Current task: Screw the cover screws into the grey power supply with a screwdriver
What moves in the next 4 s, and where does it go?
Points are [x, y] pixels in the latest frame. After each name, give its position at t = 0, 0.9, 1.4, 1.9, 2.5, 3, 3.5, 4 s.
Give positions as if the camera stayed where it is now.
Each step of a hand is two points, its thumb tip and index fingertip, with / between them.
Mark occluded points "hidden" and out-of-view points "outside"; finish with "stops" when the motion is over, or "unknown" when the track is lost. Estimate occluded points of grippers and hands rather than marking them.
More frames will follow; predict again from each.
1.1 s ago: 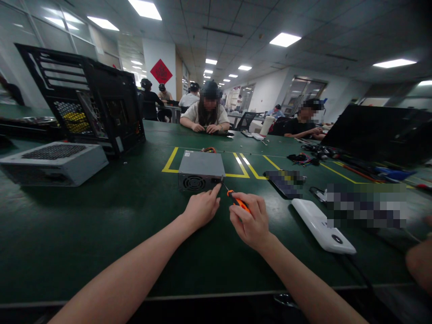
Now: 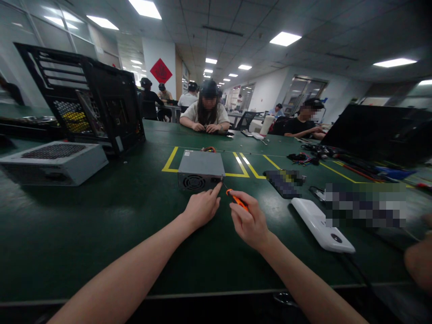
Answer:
orange and black screwdriver: [235, 199] [235, 198] [234, 200] [235, 199] [236, 198] [243, 197] [257, 189] [224, 198]
left hand: [220, 200]/[222, 183] [219, 200]/[222, 182] [219, 200]/[222, 183] [209, 184]/[212, 170] [220, 185]/[209, 170] [219, 181]/[210, 171] [217, 182]/[209, 170] [209, 183]/[209, 171]
right hand: [234, 209]/[228, 206] [234, 210]/[229, 207] [233, 211]/[227, 208] [233, 211]/[228, 208] [235, 210]/[232, 205] [242, 204]/[244, 195] [256, 196]/[272, 187] [225, 210]/[224, 205]

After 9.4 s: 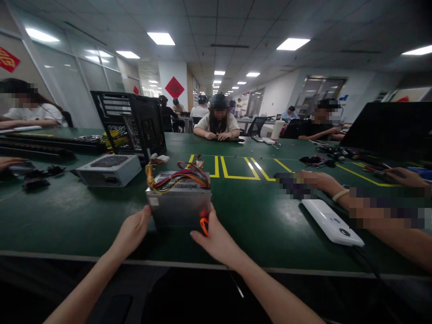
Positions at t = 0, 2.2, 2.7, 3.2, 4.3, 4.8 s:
grey power supply with coloured cables: [179, 205] [223, 171] stops
orange and black screwdriver: [205, 227] [250, 205] [249, 205] [250, 204] [261, 186] [245, 189]
right hand: [193, 233]/[206, 202] [240, 181]/[238, 178] [240, 181]/[241, 175] [244, 179]/[242, 180] [264, 177]/[263, 177] [248, 182]/[248, 181]

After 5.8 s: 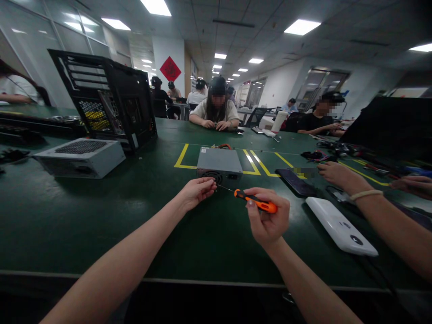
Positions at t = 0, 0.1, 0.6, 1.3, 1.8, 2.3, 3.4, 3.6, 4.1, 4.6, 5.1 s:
orange and black screwdriver: [248, 198] [250, 195] [256, 191] [262, 189] [259, 195] [240, 204] [246, 195] [252, 190] [253, 190] [250, 193] [235, 207]
left hand: [213, 182]/[214, 180] [212, 182]/[212, 181] [230, 201]/[235, 199] [232, 201]/[237, 202] [215, 177]/[216, 177] [213, 174]/[214, 175] [211, 176]/[213, 180] [214, 187]/[218, 186] [215, 189]/[215, 190] [215, 192]/[216, 191] [210, 172]/[212, 174]
right hand: [248, 204]/[258, 197] [250, 200]/[259, 192] [257, 190]/[264, 184] [261, 188]/[271, 183] [255, 199]/[271, 196] [238, 212]/[247, 209] [243, 200]/[254, 197] [250, 192]/[262, 189] [251, 194]/[262, 190] [248, 197]/[252, 192] [235, 215]/[234, 212]

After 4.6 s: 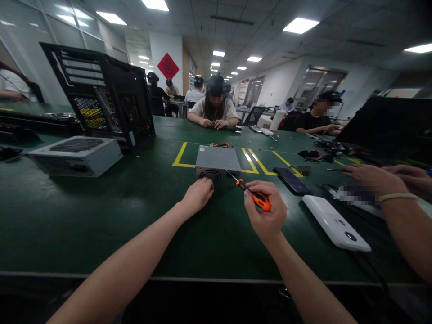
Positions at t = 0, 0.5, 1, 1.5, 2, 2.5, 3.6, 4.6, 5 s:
orange and black screwdriver: [249, 191] [234, 205] [234, 205] [230, 204] [237, 201] [231, 208] [232, 215] [228, 216] [230, 220]
left hand: [214, 190]/[215, 190] [209, 171]/[211, 173] [211, 173]/[211, 175] [211, 172]/[216, 177] [212, 176]/[220, 181] [213, 181]/[218, 179] [215, 186]/[216, 178] [210, 181]/[212, 175] [213, 182]/[216, 175]
right hand: [247, 196]/[251, 191] [233, 213]/[233, 210] [233, 213]/[232, 211] [229, 214]/[225, 210] [234, 206]/[232, 204] [229, 213]/[227, 212] [231, 214]/[227, 209] [228, 215]/[225, 211] [231, 219]/[225, 215]

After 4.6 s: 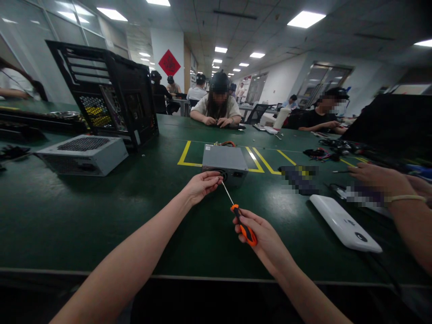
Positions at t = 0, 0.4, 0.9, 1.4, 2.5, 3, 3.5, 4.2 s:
orange and black screwdriver: [238, 216] [240, 220] [243, 223] [244, 223] [245, 208] [244, 204] [242, 204] [238, 205]
left hand: [218, 180]/[219, 174] [221, 182]/[224, 174] [223, 185]/[226, 175] [224, 185]/[227, 178] [224, 183]/[226, 180] [219, 178]/[223, 174] [213, 175]/[219, 165] [215, 175]/[216, 165]
right hand: [239, 215]/[234, 211] [242, 219]/[235, 216] [245, 223]/[238, 220] [248, 220]/[242, 216] [245, 201]/[243, 200] [241, 200]/[242, 200] [239, 199]/[241, 201] [237, 198]/[232, 199]

